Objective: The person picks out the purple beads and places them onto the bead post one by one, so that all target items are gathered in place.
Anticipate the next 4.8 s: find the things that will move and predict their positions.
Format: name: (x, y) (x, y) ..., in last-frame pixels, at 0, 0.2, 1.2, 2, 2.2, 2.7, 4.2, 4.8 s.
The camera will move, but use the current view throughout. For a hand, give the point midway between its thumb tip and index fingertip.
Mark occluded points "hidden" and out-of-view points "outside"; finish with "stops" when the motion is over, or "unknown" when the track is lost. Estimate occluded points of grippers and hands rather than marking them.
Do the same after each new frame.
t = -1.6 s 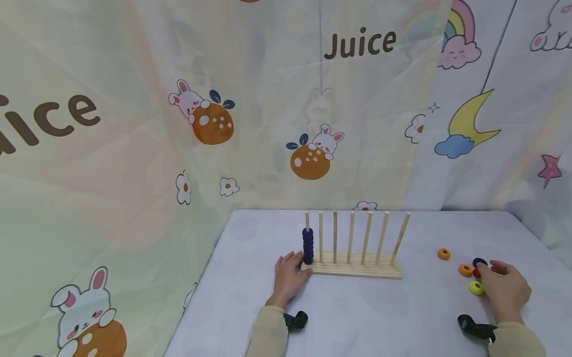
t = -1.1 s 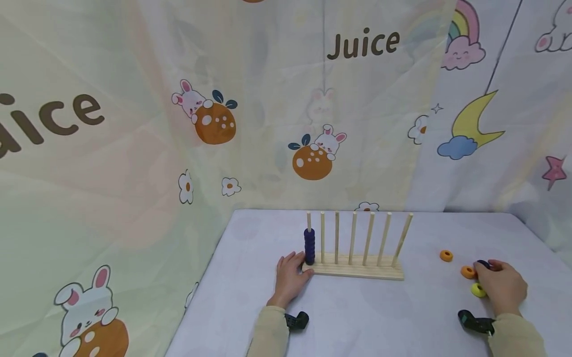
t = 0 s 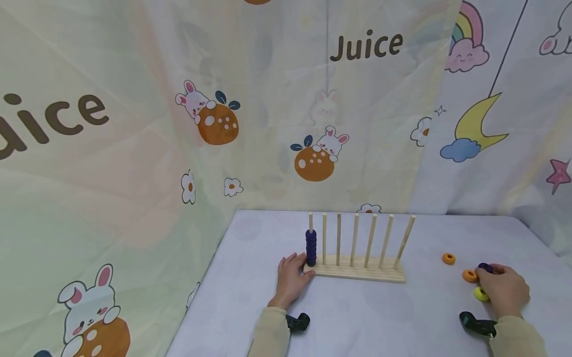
purple wooden bead: (485, 268) (485, 265) (451, 258) (422, 263) (419, 265) (411, 269) (377, 278) (358, 285)
right hand: (494, 273) (493, 271) (458, 259) (426, 265) (423, 266) (415, 271) (378, 280) (358, 288)

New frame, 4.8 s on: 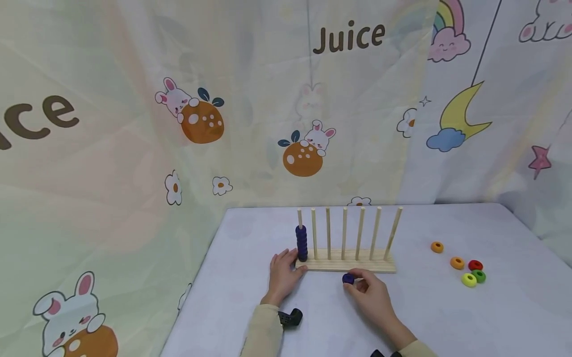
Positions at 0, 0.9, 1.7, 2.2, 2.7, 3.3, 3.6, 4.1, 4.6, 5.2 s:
purple wooden bead: (349, 279) (327, 278) (316, 259) (316, 247) (315, 235) (311, 221) (309, 215) (304, 210) (301, 205) (299, 211)
right hand: (349, 281) (327, 281) (317, 262) (318, 249) (316, 236) (313, 222) (311, 217) (305, 212) (302, 206) (300, 211)

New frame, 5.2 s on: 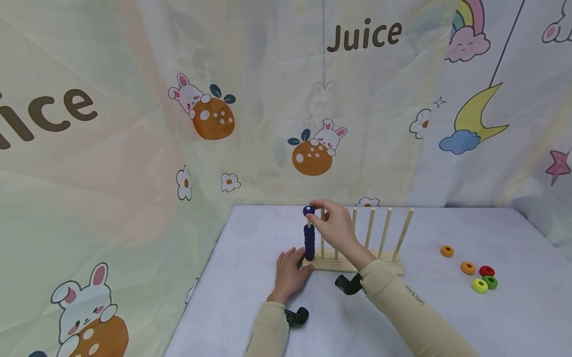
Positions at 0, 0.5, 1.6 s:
purple wooden bead: (308, 210) (309, 223) (309, 223)

